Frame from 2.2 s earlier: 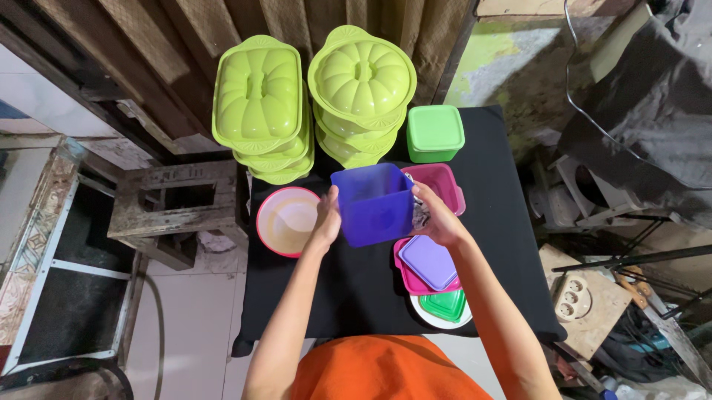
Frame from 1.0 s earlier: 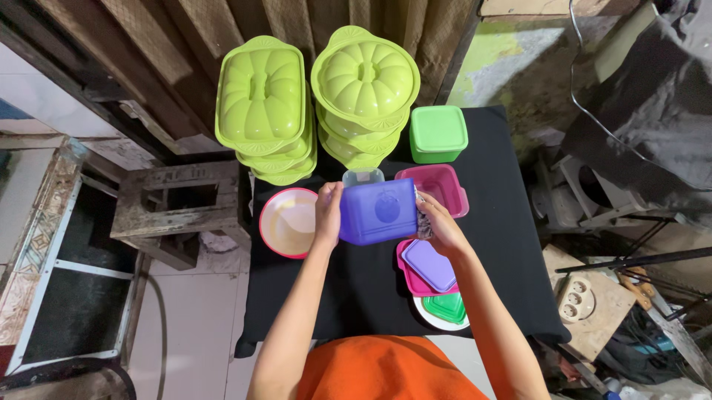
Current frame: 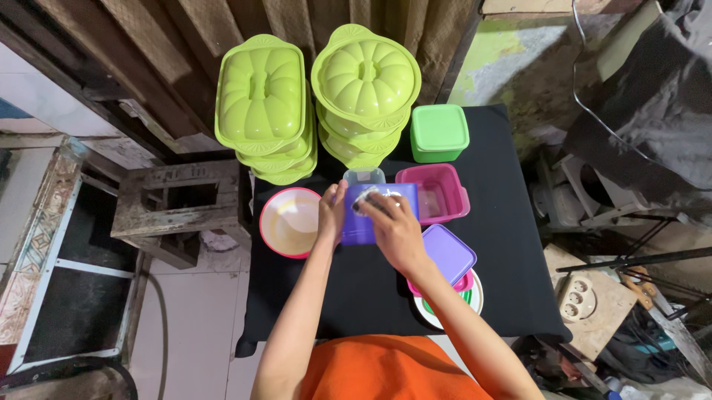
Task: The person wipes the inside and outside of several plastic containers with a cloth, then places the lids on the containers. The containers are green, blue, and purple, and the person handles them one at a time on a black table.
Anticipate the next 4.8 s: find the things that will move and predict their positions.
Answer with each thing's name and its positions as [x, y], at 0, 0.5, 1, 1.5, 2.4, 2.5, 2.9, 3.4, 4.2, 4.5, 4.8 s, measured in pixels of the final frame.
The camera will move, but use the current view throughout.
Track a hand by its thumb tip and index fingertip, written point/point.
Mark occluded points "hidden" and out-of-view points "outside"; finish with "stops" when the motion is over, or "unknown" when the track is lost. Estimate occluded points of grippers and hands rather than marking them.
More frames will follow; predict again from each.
translucent blue square container: [373, 213] [368, 213] [363, 207] [365, 210] [364, 206] [364, 207] [375, 200] [381, 204] [374, 199] stops
checkered cloth: [366, 200] [378, 194] [383, 207] [374, 206] [415, 221] [415, 224] [424, 217] [431, 198] [398, 179] [377, 196] [396, 185]
left hand: [343, 182]/[346, 198] [336, 184]/[339, 201] [322, 181]/[329, 197] [326, 184]/[333, 196] [312, 188]/[345, 188] [310, 190]/[346, 189] [325, 180]/[331, 186] [366, 194]/[332, 164] [356, 187]/[340, 170] [351, 185]/[335, 167] [351, 188]/[334, 167]
right hand: [376, 219]/[361, 202] [390, 213]/[376, 194] [398, 224]/[383, 206] [386, 223]/[372, 207] [413, 198]/[399, 186] [413, 198]/[398, 186] [421, 196]/[411, 184] [417, 197]/[421, 174] [410, 200]/[402, 178] [390, 220]/[376, 197] [409, 207]/[396, 184]

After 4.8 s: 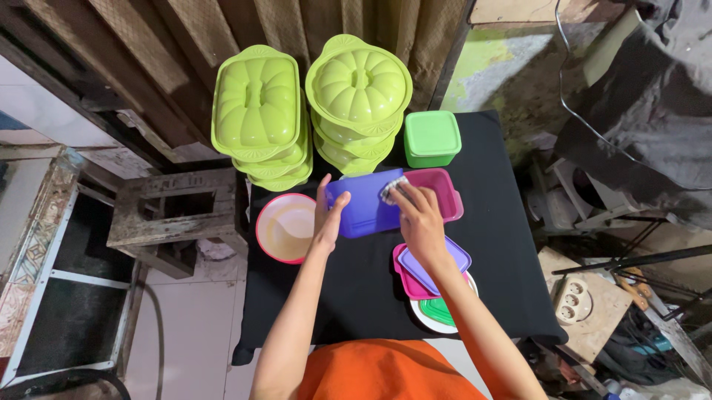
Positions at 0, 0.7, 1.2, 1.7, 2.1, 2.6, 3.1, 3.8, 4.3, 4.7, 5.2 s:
checkered cloth: [392, 190] [381, 193] [380, 207] [372, 211] [427, 193] [431, 192] [431, 183] [387, 183] [388, 185] [374, 209] [370, 215]
left hand: [347, 194]/[330, 173] [355, 195]/[336, 176] [337, 188]/[318, 172] [342, 193]/[327, 174] [326, 196]/[352, 193] [326, 202]/[355, 202] [355, 203]/[344, 187] [353, 202]/[330, 181] [358, 203]/[334, 178] [350, 202]/[326, 181] [346, 196]/[327, 177]
right hand: [404, 212]/[391, 189] [393, 216]/[379, 194] [393, 227]/[379, 209] [388, 229]/[373, 213] [427, 190]/[425, 177] [421, 198]/[416, 185] [419, 192]/[419, 172] [402, 209]/[385, 179] [402, 209]/[387, 181] [389, 228]/[373, 204] [385, 233]/[368, 214]

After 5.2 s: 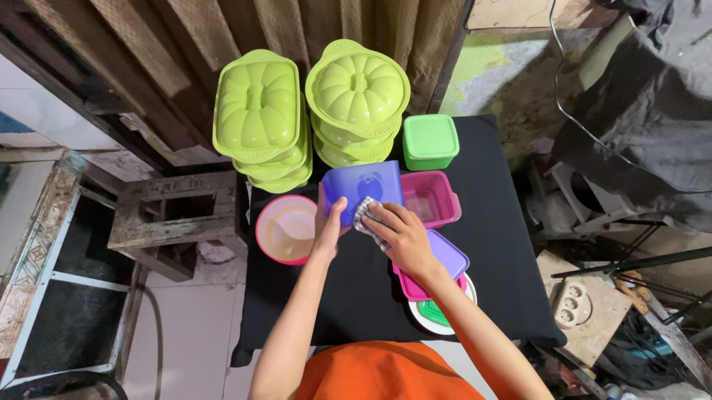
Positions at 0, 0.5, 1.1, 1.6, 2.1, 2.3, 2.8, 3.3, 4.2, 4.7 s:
translucent blue square container: [363, 193] [368, 196] [376, 203] [370, 211] [367, 218] [367, 217] [363, 215] [361, 211] [365, 204] [364, 204]
checkered cloth: [367, 217] [419, 194] [422, 187] [418, 201] [371, 192] [360, 200] [380, 195] [389, 200] [366, 221] [365, 217]
left hand: [343, 199]/[324, 180] [327, 194]/[351, 199] [348, 204]/[336, 191] [326, 193]/[343, 195] [334, 196]/[340, 213] [334, 196]/[339, 213] [327, 197]/[332, 212] [320, 196]/[334, 196] [322, 194]/[335, 198] [326, 193]/[338, 201]
right hand: [382, 235]/[365, 216] [420, 197]/[415, 179] [419, 198]/[413, 177] [416, 202]/[408, 188] [385, 212]/[372, 184] [374, 225]/[357, 198] [393, 220]/[377, 192] [405, 222]/[389, 195] [384, 242]/[367, 217] [381, 238]/[364, 212]

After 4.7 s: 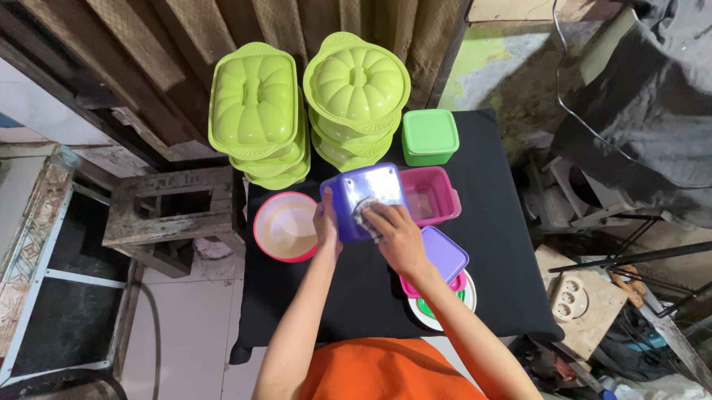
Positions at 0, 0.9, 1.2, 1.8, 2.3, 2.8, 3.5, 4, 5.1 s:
translucent blue square container: [365, 201] [355, 200] [358, 207] [351, 198] [366, 211] [381, 214] [367, 249] [356, 261] [353, 260]
checkered cloth: [366, 214] [353, 226] [376, 203] [388, 208] [418, 204] [427, 224] [411, 245] [397, 261] [445, 248]
left hand: [326, 190]/[338, 197] [313, 190]/[325, 194] [319, 192]/[331, 194] [308, 189]/[328, 186] [319, 197]/[337, 192] [350, 204]/[338, 193] [339, 252]/[333, 240] [332, 277]/[323, 252] [404, 262]/[404, 243]
right hand: [382, 236]/[365, 210] [369, 243]/[351, 222] [391, 225]/[374, 199] [397, 222]/[387, 201] [417, 198]/[408, 186] [426, 202]/[417, 200] [401, 248]/[404, 234] [387, 269]/[392, 253] [435, 254]/[442, 237]

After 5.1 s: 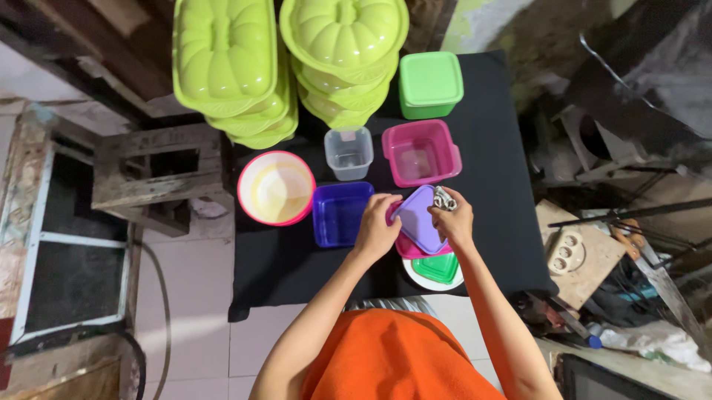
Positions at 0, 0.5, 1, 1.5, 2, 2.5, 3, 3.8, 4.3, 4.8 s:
checkered cloth: [443, 201] [480, 209] [475, 211] [489, 204] [471, 180] [372, 164] [339, 180] [375, 164] [369, 185] [358, 191]
light purple square lid: [423, 219] [445, 209] [448, 207] [455, 206] [430, 195] [365, 187] [348, 182] [346, 186] [340, 181] [340, 179]
left hand: [398, 217]/[398, 197] [419, 213]/[411, 188] [415, 207]/[408, 193] [419, 195]/[416, 190] [386, 186]/[396, 190] [338, 187]/[344, 174] [323, 185]/[328, 170] [323, 182]/[330, 167] [314, 180]/[320, 164] [314, 177]/[320, 161]
right hand: [432, 208]/[440, 190] [471, 214]/[479, 204] [465, 216]/[472, 207] [478, 207]/[481, 199] [458, 187]/[468, 169] [380, 183]/[369, 157] [356, 206]/[336, 180] [386, 183]/[370, 155] [381, 201]/[366, 176] [371, 209]/[354, 186]

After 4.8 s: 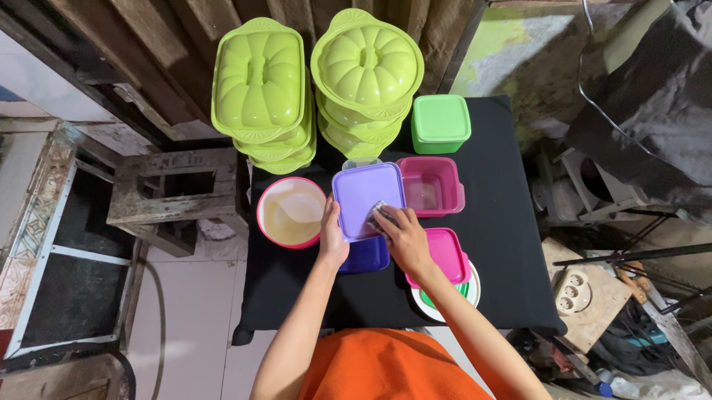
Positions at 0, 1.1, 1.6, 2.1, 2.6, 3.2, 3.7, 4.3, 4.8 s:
checkered cloth: [377, 216] [348, 215] [352, 213] [378, 204] [394, 203] [381, 216] [436, 195] [430, 197] [394, 181]
light purple square lid: [369, 201] [367, 191] [369, 189] [365, 189] [364, 191] [370, 193] [386, 182] [379, 191] [384, 199]
left hand: [335, 201]/[341, 186] [334, 195]/[337, 181] [336, 191]/[339, 177] [332, 190]/[338, 175] [330, 191]/[337, 178] [337, 185]/[344, 171] [346, 190]/[343, 174] [343, 195]/[350, 185] [356, 203]/[358, 189]
right hand: [389, 233]/[375, 210] [358, 235]/[343, 214] [362, 233]/[349, 213] [391, 225]/[376, 200] [404, 221]/[390, 198] [390, 233]/[380, 212] [422, 201]/[422, 186] [423, 202]/[425, 181] [403, 202]/[394, 171]

